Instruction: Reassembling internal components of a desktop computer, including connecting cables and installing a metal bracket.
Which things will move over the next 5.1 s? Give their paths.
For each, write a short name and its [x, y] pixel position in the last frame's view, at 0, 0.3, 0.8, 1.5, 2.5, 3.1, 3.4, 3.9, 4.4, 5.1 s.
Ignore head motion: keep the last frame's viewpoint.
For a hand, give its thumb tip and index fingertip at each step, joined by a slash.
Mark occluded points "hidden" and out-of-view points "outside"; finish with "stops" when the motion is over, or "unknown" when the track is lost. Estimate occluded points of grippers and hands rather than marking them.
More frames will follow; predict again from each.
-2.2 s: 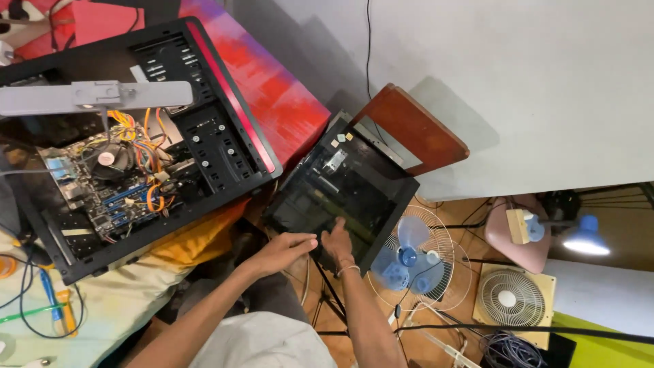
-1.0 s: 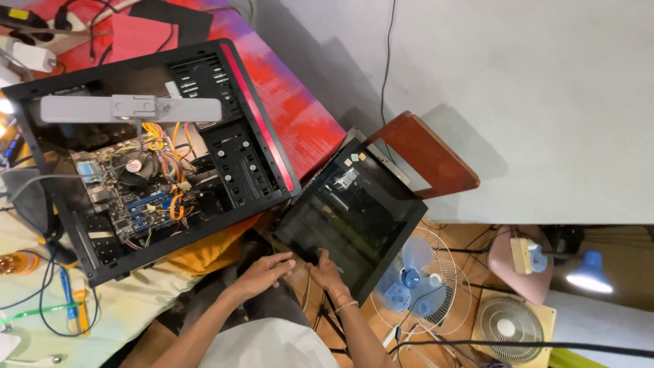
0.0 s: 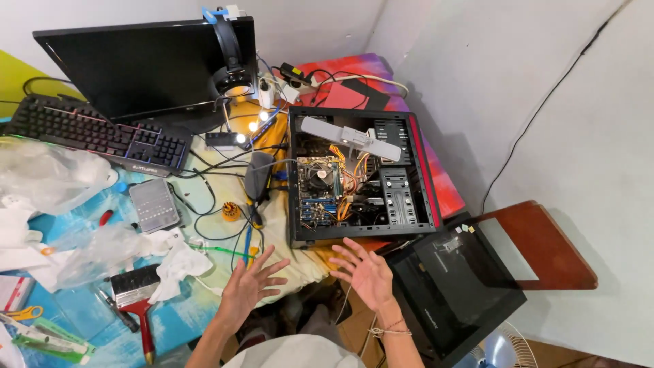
left hand: [242, 257]/[273, 245] [248, 253]/[278, 244] [299, 203]/[312, 203] [365, 164]/[367, 158] [293, 182]/[307, 207] [281, 193]/[294, 220] [282, 195]/[295, 222] [281, 196]/[294, 224] [286, 195]/[297, 223] [288, 196]/[299, 224]
right hand: [369, 252]/[343, 241] [367, 251]/[343, 237] [379, 193]/[377, 207] [401, 153]/[400, 151] [376, 180]/[367, 175] [366, 196]/[358, 191] [365, 198]/[357, 192] stops

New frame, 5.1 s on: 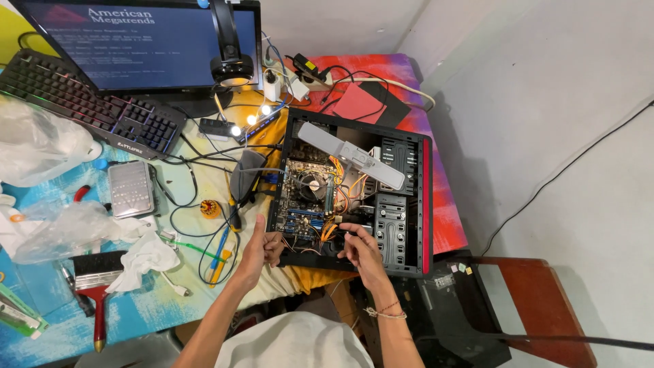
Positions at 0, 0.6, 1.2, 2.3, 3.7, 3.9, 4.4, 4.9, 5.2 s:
left hand: [258, 216]/[267, 248] [262, 212]/[270, 244] [261, 214]/[270, 247] [254, 216]/[267, 248] [236, 197]/[239, 216] [217, 201]/[230, 205] [181, 228]/[192, 188] [150, 196]/[149, 167] [126, 188]/[128, 164]
right hand: [347, 236]/[340, 227] [335, 231]/[328, 223] [346, 217]/[337, 238] [369, 211]/[334, 199] [276, 170]/[264, 145] [251, 181]/[244, 151] [191, 197]/[194, 178] [167, 203]/[160, 192] [168, 195]/[152, 189]

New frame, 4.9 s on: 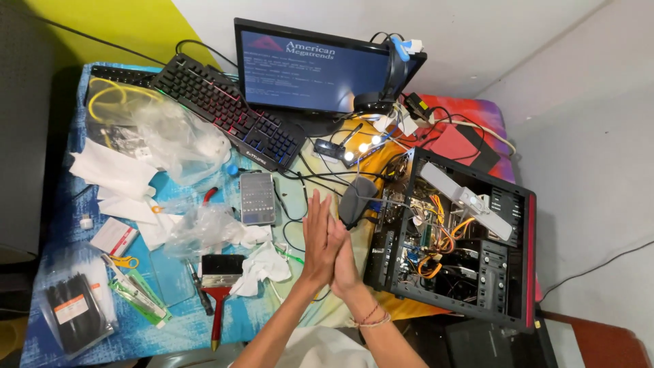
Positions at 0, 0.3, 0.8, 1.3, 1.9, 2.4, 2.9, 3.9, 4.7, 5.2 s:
left hand: [345, 226]/[328, 194] [331, 217]/[315, 190] [364, 286]/[355, 220] [334, 257]/[341, 235] [325, 249]/[328, 248] [338, 261]/[339, 250] [336, 271]/[335, 255] [331, 273]/[334, 257] [330, 275]/[332, 258] [322, 301]/[339, 257]
right hand: [341, 230]/[320, 215] [343, 223]/[314, 211] [359, 211]/[318, 203] [356, 225]/[333, 226] [351, 235]/[327, 238] [364, 229]/[341, 243] [367, 236]/[341, 248] [362, 239]/[327, 243] [362, 240]/[339, 253] [346, 243]/[333, 257]

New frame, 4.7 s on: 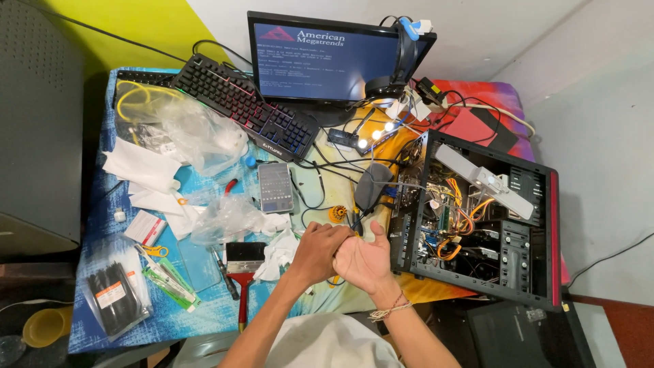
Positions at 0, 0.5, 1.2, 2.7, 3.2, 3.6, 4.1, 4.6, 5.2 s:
left hand: [348, 258]/[349, 242] [341, 282]/[356, 239] [405, 294]/[414, 261] [407, 169]/[404, 161] [395, 184]/[394, 166] [408, 162]/[398, 168] stops
right hand: [378, 220]/[356, 234] [362, 223]/[350, 238] [379, 236]/[346, 229] [461, 140]/[456, 132] [422, 134]/[419, 131] stops

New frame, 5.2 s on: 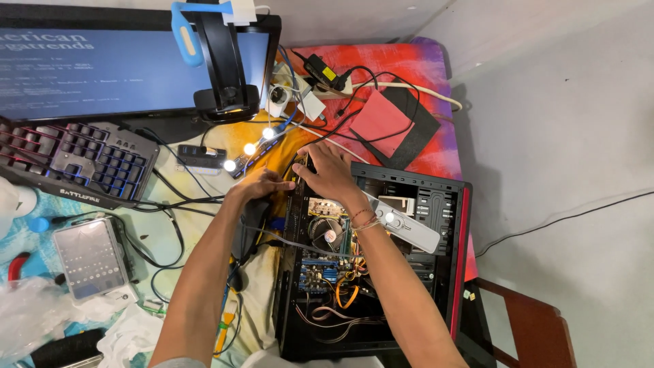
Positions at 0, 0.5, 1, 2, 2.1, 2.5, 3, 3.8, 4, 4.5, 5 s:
black USB cable: [155, 286] [155, 286] [155, 286] [155, 286] [155, 286] [155, 286] [170, 298] [171, 294] [168, 296] [234, 303] [186, 327]
left hand: [295, 189]/[283, 191] [291, 186]/[268, 198] [293, 187]/[265, 199] [258, 239]/[254, 236] [262, 262]/[263, 261] [274, 255]/[278, 240] [269, 243]/[279, 230] [266, 244]/[276, 226] [264, 241]/[274, 226] [256, 280]/[256, 273] [103, 329]/[106, 318]
right hand: [295, 166]/[301, 157] [295, 167]/[300, 157] [295, 166]/[301, 157] [296, 229]/[297, 207] [298, 256]/[293, 243] [278, 296]/[263, 298] [296, 288]/[296, 273] [298, 286]/[296, 270] [297, 287]/[295, 270] [292, 295]/[287, 283] outside

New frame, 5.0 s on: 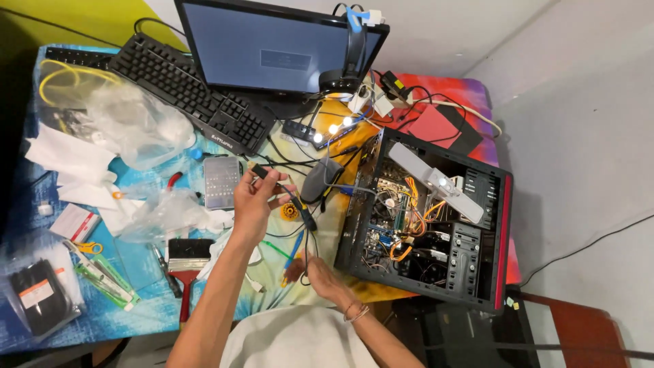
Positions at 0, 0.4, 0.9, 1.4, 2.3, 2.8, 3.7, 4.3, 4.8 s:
grey folding LED desk lamp: [436, 182] [436, 182] [436, 182] [436, 182] [436, 182] [436, 182] [399, 190] [392, 188] [369, 190]
black USB cable: [299, 213] [294, 245] [269, 271] [256, 272] [243, 236] [230, 216] [266, 208] [319, 206] [328, 225]
left hand: [274, 173]/[272, 172] [290, 226]/[285, 225] [252, 226]/[258, 233] [225, 229]/[231, 242] [249, 206]/[239, 206] [241, 200]/[227, 191] [291, 206]/[278, 192] [330, 205]/[329, 184] [344, 201]/[334, 174]
right hand: [302, 246]/[286, 281] [310, 239]/[308, 270] [295, 234]/[302, 234] [300, 229]/[304, 231] [251, 217]/[255, 223] [237, 219]/[239, 228] [376, 208]/[407, 195] [373, 216]/[400, 205] [368, 230]/[380, 207]

